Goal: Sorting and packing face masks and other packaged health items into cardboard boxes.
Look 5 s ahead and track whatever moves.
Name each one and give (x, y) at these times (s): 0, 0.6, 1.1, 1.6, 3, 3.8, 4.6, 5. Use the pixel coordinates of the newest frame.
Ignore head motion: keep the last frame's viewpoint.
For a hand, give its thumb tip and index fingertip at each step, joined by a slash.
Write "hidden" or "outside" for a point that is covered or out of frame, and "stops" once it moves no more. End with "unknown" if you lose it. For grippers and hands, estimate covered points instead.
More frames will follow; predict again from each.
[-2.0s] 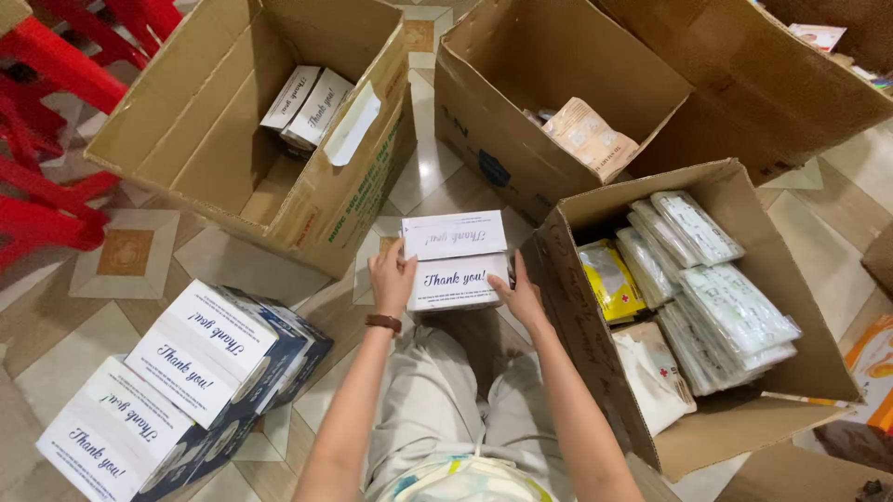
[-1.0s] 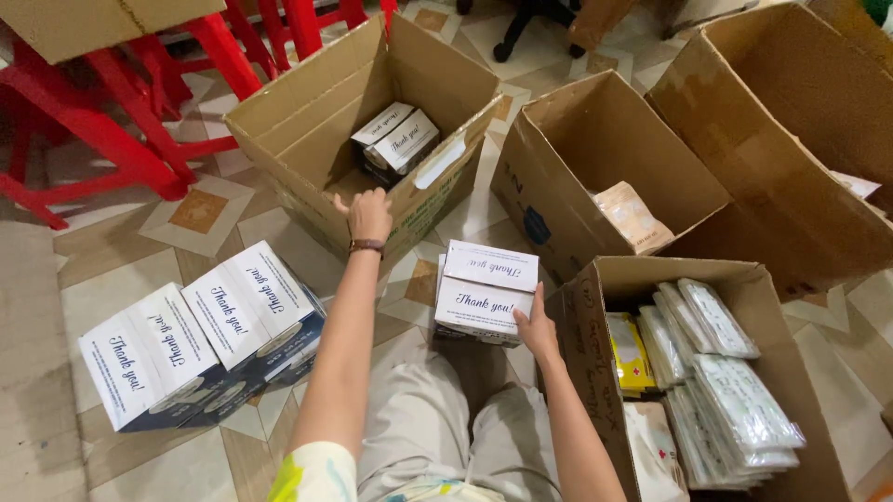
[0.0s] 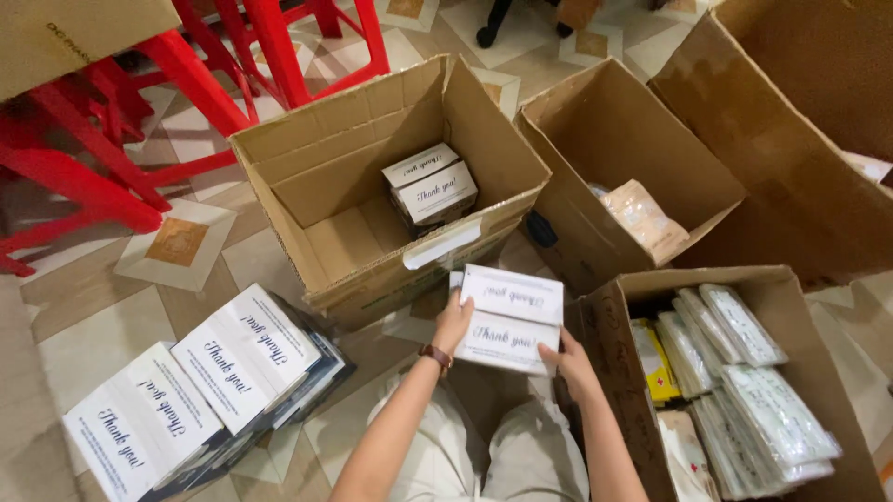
white and blue Thank you mask box: (509, 321) (478, 116) (419, 143) (419, 146) (442, 145) stops
white and blue Thank you mask box: (251, 360) (251, 360) (251, 360) (251, 360) (278, 322) (480, 357) (496, 308) (488, 306)
left hand: (472, 299)/(465, 291) (414, 133)/(399, 122) (385, 155)/(376, 159) (390, 162)/(375, 167) (273, 383)/(276, 390) (443, 420)/(422, 393) (478, 321)/(449, 279) (473, 315)/(445, 274)
right hand: (539, 346)/(550, 324) (537, 149)/(543, 99) (450, 139)/(449, 117) (454, 135)/(458, 114) (332, 347)/(338, 309) (516, 442)/(525, 411) (519, 404)/(516, 378) (667, 445)/(689, 411)

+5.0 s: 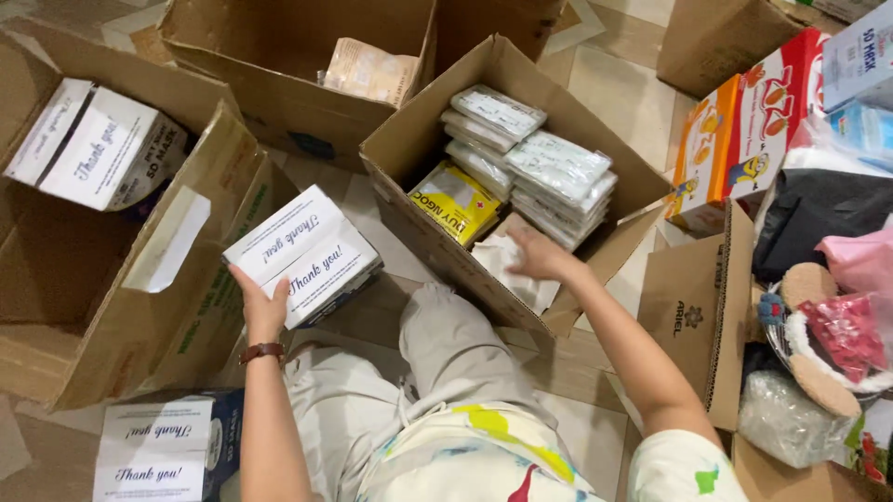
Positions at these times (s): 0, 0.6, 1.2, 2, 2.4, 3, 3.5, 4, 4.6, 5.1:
white and blue Thank you mask box: (304, 259) (308, 256) (302, 243) (289, 246) (293, 249) (300, 259) (277, 228) (293, 238) (289, 243) (285, 232)
white wiping cloth: (513, 268) (531, 247) (281, 281) (334, 183) (275, 215) (361, 197) (369, 205) (387, 253) (305, 193) (383, 216)
left hand: (286, 282)/(225, 266) (300, 274)/(245, 259) (281, 278)/(252, 271) (274, 273)/(254, 265) (276, 278)/(259, 269) (275, 284)/(266, 271) (232, 280)/(244, 258) (283, 277)/(261, 265) (294, 287)/(263, 274) (301, 309)/(265, 280)
right hand: (503, 266)/(506, 225) (528, 266)/(538, 240) (303, 286)/(298, 222) (344, 205)/(336, 178) (288, 239)/(274, 217) (372, 201)/(366, 192) (383, 212)/(368, 199) (392, 262)/(397, 242) (295, 212)/(292, 188) (382, 240)/(383, 195)

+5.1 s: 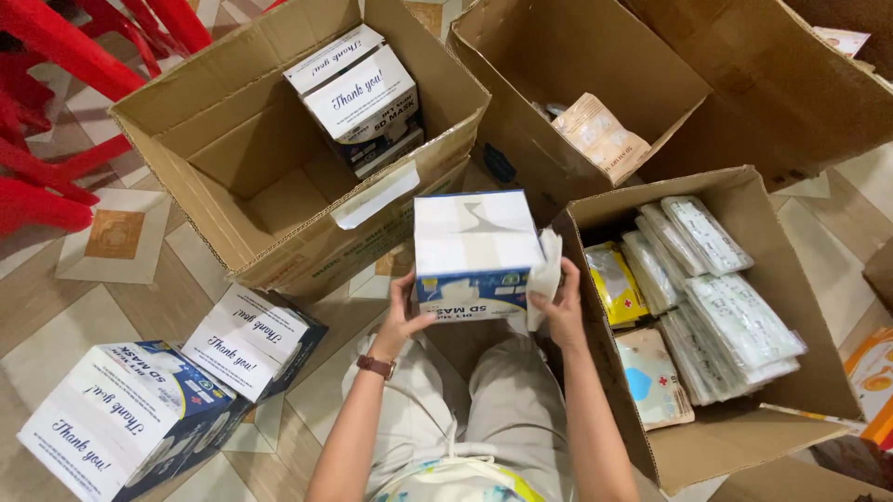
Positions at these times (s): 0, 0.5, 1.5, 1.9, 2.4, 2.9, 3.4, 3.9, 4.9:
white and blue Thank you mask box: (476, 255) (470, 254) (467, 275) (474, 258) (483, 265) (474, 281) (489, 291) (485, 301) (473, 290)
white wiping cloth: (546, 276) (510, 281) (499, 257) (469, 288) (473, 218) (519, 250) (583, 286) (472, 230) (672, 454)
left hand: (434, 315)/(415, 272) (439, 287)/(418, 260) (431, 309)/(421, 283) (405, 263)/(401, 241) (416, 256)/(424, 258) (418, 257)/(432, 255) (477, 309)/(451, 269) (474, 311)/(440, 276) (436, 284)/(418, 260)
right hand: (531, 295)/(553, 256) (499, 302)/(510, 271) (501, 298)/(527, 254) (469, 320)/(455, 290) (457, 239)/(466, 210) (524, 262)/(537, 236) (590, 314)/(597, 287) (465, 241)/(465, 217) (648, 481)/(669, 444)

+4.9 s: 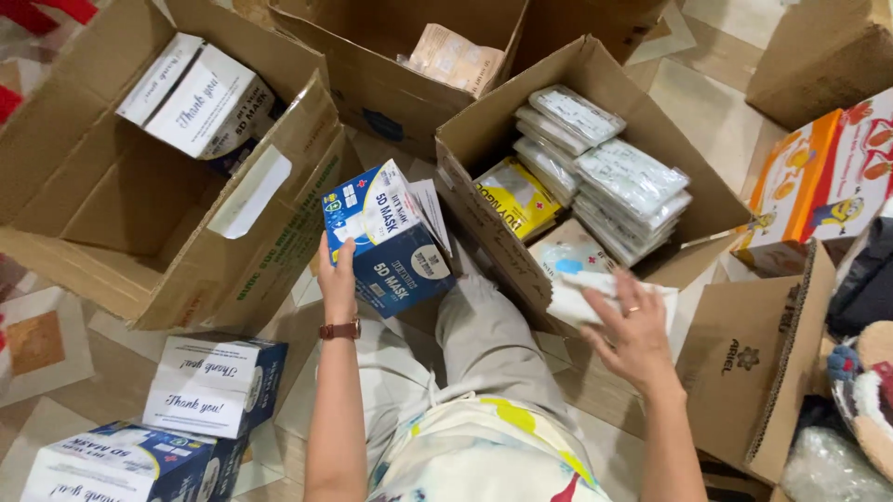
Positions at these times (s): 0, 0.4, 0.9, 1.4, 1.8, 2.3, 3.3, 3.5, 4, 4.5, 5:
white and blue Thank you mask box: (388, 237) (374, 245) (381, 207) (390, 205) (380, 220) (391, 220) (395, 250) (393, 251) (383, 240) (382, 235) (375, 234)
white wiping cloth: (607, 303) (626, 296) stops
left hand: (347, 243)/(326, 230) (320, 257)/(311, 241) (345, 256)/(345, 245) (312, 220)/(333, 212) (324, 228)/(325, 225) (351, 214)/(330, 200) (418, 287)/(417, 266) (416, 276)/(408, 272) (379, 274)/(382, 267) (329, 275)/(313, 267) (319, 291)/(295, 284)
right hand: (585, 329)/(587, 290) (435, 251)/(442, 228) (416, 245)/(433, 198) (462, 213)/(460, 211) (453, 209)/(447, 215) (449, 216)/(449, 200) (441, 260)/(415, 239) (426, 264)/(410, 251) (403, 260)/(405, 205) (478, 191)/(462, 188) (459, 201)/(453, 217)

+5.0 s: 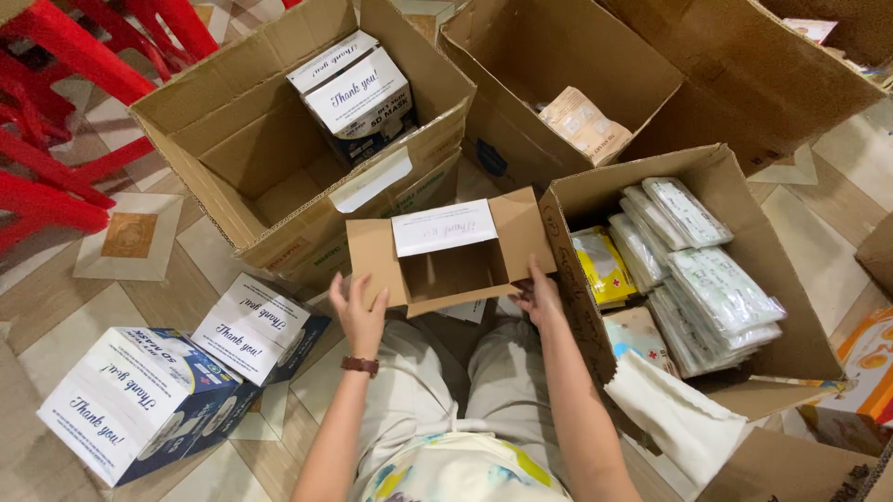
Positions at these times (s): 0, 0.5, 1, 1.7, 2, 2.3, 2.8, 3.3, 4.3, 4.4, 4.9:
white wiping cloth: (674, 411) (674, 411) (674, 411) (674, 411) (674, 411) (674, 411) (674, 411) (655, 414) (705, 444) (703, 442) (786, 449)
beige mask packet with blue mask picture: (638, 337) (638, 337) (638, 337) (638, 337) (638, 337) (638, 337) (638, 337) (638, 337) (618, 365) (622, 366) (706, 344)
left hand: (380, 291)/(363, 276) (424, 276)/(443, 244) (430, 254)/(447, 204) (394, 250)/(423, 207) (395, 249)/(429, 212) (404, 253)/(431, 219) (469, 328)/(476, 285) (590, 349)/(601, 330) (620, 336)/(606, 322) (625, 341)/(609, 322) (700, 366)/(693, 352)
right hand: (532, 256)/(519, 268) (498, 313)/(494, 285) (513, 313)/(521, 256) (456, 323)/(490, 256) (452, 324)/(488, 263) (456, 325)/(490, 265) (513, 334)/(533, 299) (624, 441)/(643, 376) (752, 465)/(733, 432) (753, 462)/(731, 432) (809, 476)/(796, 442)

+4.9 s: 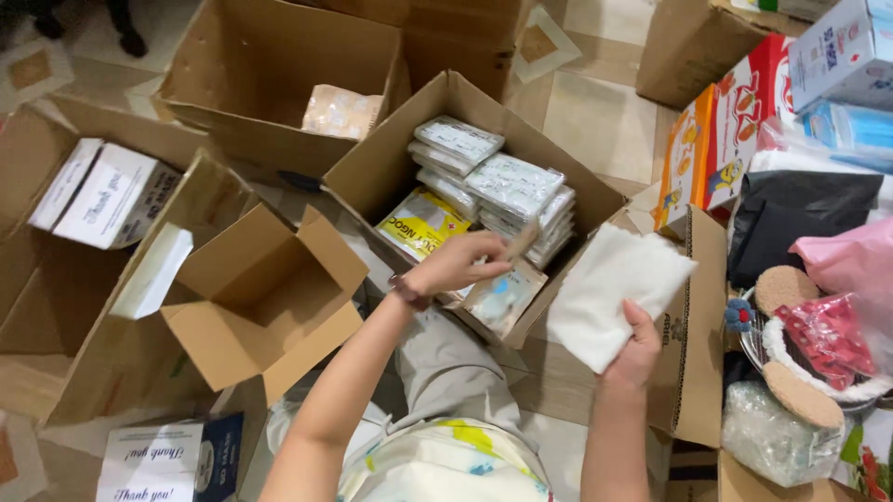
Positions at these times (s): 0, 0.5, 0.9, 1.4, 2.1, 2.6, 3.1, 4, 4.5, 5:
white wiping cloth: (618, 293) (334, 373) (276, 328) (308, 379) (420, 326) (233, 394) (320, 323) (410, 329) (407, 325) (480, 300)
beige mask packet with blue mask picture: (513, 248) (378, 299) (312, 375) (300, 343) (322, 328) (307, 327) (276, 329) (291, 290) (296, 303) (296, 301)
left hand: (504, 272)/(500, 262) (332, 318)/(369, 291) (260, 366)/(299, 313) (297, 349)/(335, 317) (296, 333)/(316, 318) (268, 375)/(297, 325) (293, 351)/(282, 302) (311, 289)/(310, 268) (323, 333)/(320, 289) (326, 306)/(326, 296)
right hand: (623, 308)/(614, 284) (318, 430)/(305, 383) (265, 358)/(253, 321) (311, 442)/(318, 367) (432, 301)/(416, 302) (243, 439)/(214, 401) (321, 345)/(324, 295) (413, 327)/(419, 289) (411, 323)/(416, 287) (504, 294)/(488, 275)

